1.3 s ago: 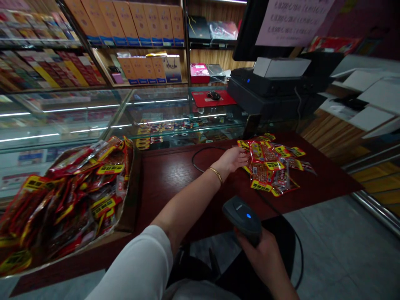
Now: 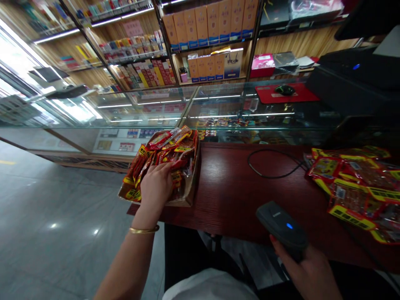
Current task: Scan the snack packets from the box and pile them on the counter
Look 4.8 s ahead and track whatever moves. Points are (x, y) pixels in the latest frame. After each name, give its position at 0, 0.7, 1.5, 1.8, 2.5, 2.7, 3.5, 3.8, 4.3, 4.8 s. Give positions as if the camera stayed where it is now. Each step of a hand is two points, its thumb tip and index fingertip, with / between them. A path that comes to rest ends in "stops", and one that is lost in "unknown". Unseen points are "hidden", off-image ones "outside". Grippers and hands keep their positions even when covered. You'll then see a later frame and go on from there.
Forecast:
black handheld barcode scanner: (283, 228) (301, 232) (283, 225) (283, 224) (287, 225) (303, 233) (283, 225) (279, 228) (291, 230) (288, 228)
small red square snack packet: (176, 166) (243, 172) (231, 171) (230, 167) (232, 170) (267, 177) (331, 178) stops
clear narrow snack packet: hidden hidden hidden hidden hidden hidden hidden (175, 173) (229, 167) (243, 179)
left hand: (171, 170)/(175, 166) (234, 166)/(237, 169) (237, 175)/(236, 170) (235, 171)/(235, 168) (238, 173)/(240, 170) (279, 181)/(283, 179) (182, 169)/(183, 165) (179, 174)/(180, 170) (212, 167)/(213, 162) (229, 184)/(238, 182)
right hand: (273, 241)/(271, 234) (287, 243)/(285, 240) (275, 236)/(272, 231) (273, 235)/(271, 231) (280, 235)/(276, 230) (296, 243)/(291, 238) (274, 237)/(273, 232) (270, 240)/(267, 234) (278, 240)/(277, 235) (279, 239)/(276, 233)

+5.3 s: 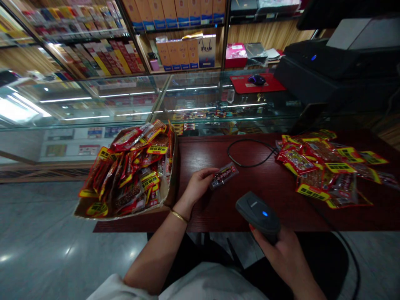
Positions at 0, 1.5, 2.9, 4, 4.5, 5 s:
black handheld barcode scanner: (258, 216) (280, 217) (269, 217) (268, 216) (272, 216) (282, 221)
clear narrow snack packet: (223, 176) (316, 143) (335, 151) (335, 151) (335, 151) hidden
clear narrow snack packet: hidden hidden (213, 182) (218, 179) (227, 178) (311, 148)
left hand: (218, 176)/(219, 170) (317, 150)/(319, 142) (218, 166)/(222, 170) (220, 189)/(230, 177) (243, 175)/(242, 165) (303, 152)/(307, 145)
right hand: (253, 228)/(250, 223) (277, 227)/(271, 221) (262, 230)/(260, 226) (262, 228)/(259, 222) (272, 228)/(266, 221) (280, 232)/(273, 224)

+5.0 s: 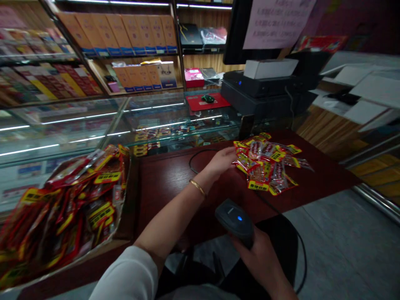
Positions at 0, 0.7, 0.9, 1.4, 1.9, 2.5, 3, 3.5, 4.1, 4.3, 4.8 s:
black handheld barcode scanner: (236, 222) (215, 224) (217, 223) (224, 223) (230, 220) (221, 212) (221, 210) (227, 213) (243, 217) stops
yellow-ended snack stick packet: hidden (104, 214) (103, 213) (113, 195) (188, 190) (183, 189) (183, 191) (200, 185) (264, 148) hidden hidden
left hand: (241, 157)/(244, 151) (103, 220)/(106, 216) (99, 216)/(101, 219) (106, 191)/(115, 190) (185, 195)/(185, 186) (180, 195)/(180, 178) (178, 200)/(178, 175) (194, 182)/(193, 171) (268, 179)/(270, 153) (273, 181)/(276, 155) (286, 170)/(294, 151)
right hand: (233, 233)/(230, 227) (210, 241)/(212, 235) (212, 240)/(214, 234) (219, 237)/(220, 232) (225, 235)/(225, 230) (215, 225)/(217, 223) (215, 223)/(218, 221) (224, 223)/(222, 219) (240, 228)/(237, 220) stops

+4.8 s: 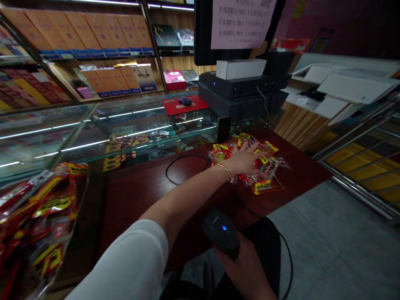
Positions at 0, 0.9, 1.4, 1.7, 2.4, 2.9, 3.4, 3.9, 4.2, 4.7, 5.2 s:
black handheld barcode scanner: (221, 232) (186, 233) (184, 232) (185, 234) (190, 233) (182, 236) (182, 237) (185, 238) (185, 241) (187, 241) (204, 237)
yellow-ended snack stick packet: hidden outside outside outside (112, 221) (135, 203) (120, 206) (150, 200) (147, 199) (149, 200) (190, 187)
left hand: (260, 174)/(266, 153) outside outside/(29, 282) outside (114, 226)/(124, 206) (137, 213)/(138, 193) (122, 210)/(137, 201) (145, 215)/(155, 200) (140, 203)/(153, 198) (144, 203)/(156, 200) (188, 192)/(189, 189)
right hand: (217, 245)/(215, 235) (175, 253)/(184, 248) (175, 252)/(182, 248) (176, 252)/(184, 251) (180, 251)/(187, 255) (176, 255)/(179, 245) (176, 256)/(179, 248) (182, 253)/(183, 241) (181, 257)/(182, 245) (183, 256)/(184, 241) (201, 253)/(200, 237)

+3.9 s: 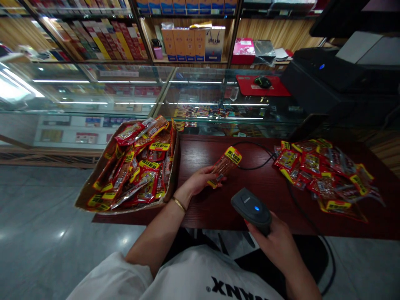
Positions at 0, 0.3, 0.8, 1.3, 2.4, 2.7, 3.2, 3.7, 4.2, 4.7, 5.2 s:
black handheld barcode scanner: (252, 211) (253, 214) (254, 214) (270, 219) (244, 215) (249, 215) (263, 219) (254, 216) stops
yellow-ended snack stick packet: (224, 167) (221, 165) (221, 167) (257, 171) (303, 197) stops
yellow-ended snack stick packet: hidden hidden hidden hidden (120, 162) (113, 154) (215, 173) (219, 176) stops
left hand: (219, 178)/(223, 169) (216, 167)/(222, 167) (217, 168)/(222, 169) (255, 175)/(255, 172) (135, 179)/(132, 166) (103, 165)/(110, 161) (212, 180)/(210, 171) (205, 185)/(214, 180) (204, 183)/(212, 180) stops
right hand: (250, 221)/(247, 212) (250, 223)/(247, 214) (251, 224)/(248, 213) (267, 230)/(265, 217) (239, 226)/(239, 214) (244, 226)/(244, 214) (256, 231)/(253, 224) (249, 227)/(247, 218) stops

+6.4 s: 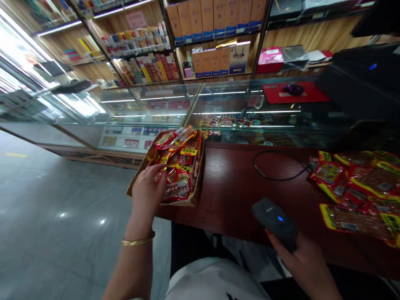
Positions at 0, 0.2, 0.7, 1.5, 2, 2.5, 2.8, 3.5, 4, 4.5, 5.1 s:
black handheld barcode scanner: (275, 223) (273, 224) (281, 225) (284, 234) (285, 231) (305, 242) (300, 235) (274, 225) (286, 229) (275, 232) (280, 229)
clear narrow snack packet: (176, 189) (175, 187) (186, 174) (237, 195) (242, 189) (310, 198) (366, 205) stops
small red square snack packet: hidden hidden hidden (176, 177) (176, 177) (176, 177) (176, 177) (172, 176) (232, 186) (227, 182) (233, 183)
left hand: (169, 173)/(171, 168) (175, 188)/(172, 183) (190, 179)/(191, 171) (237, 205)/(243, 193) (248, 199)/(249, 187) unknown
right hand: (271, 236)/(270, 229) (267, 236)/(265, 229) (276, 237)/(275, 232) (282, 245)/(277, 235) (286, 244)/(280, 235) (308, 256)/(302, 246) (305, 249)/(298, 243) (269, 237)/(267, 231) (281, 240)/(278, 233) (273, 245)/(269, 235) (281, 242)/(276, 233)

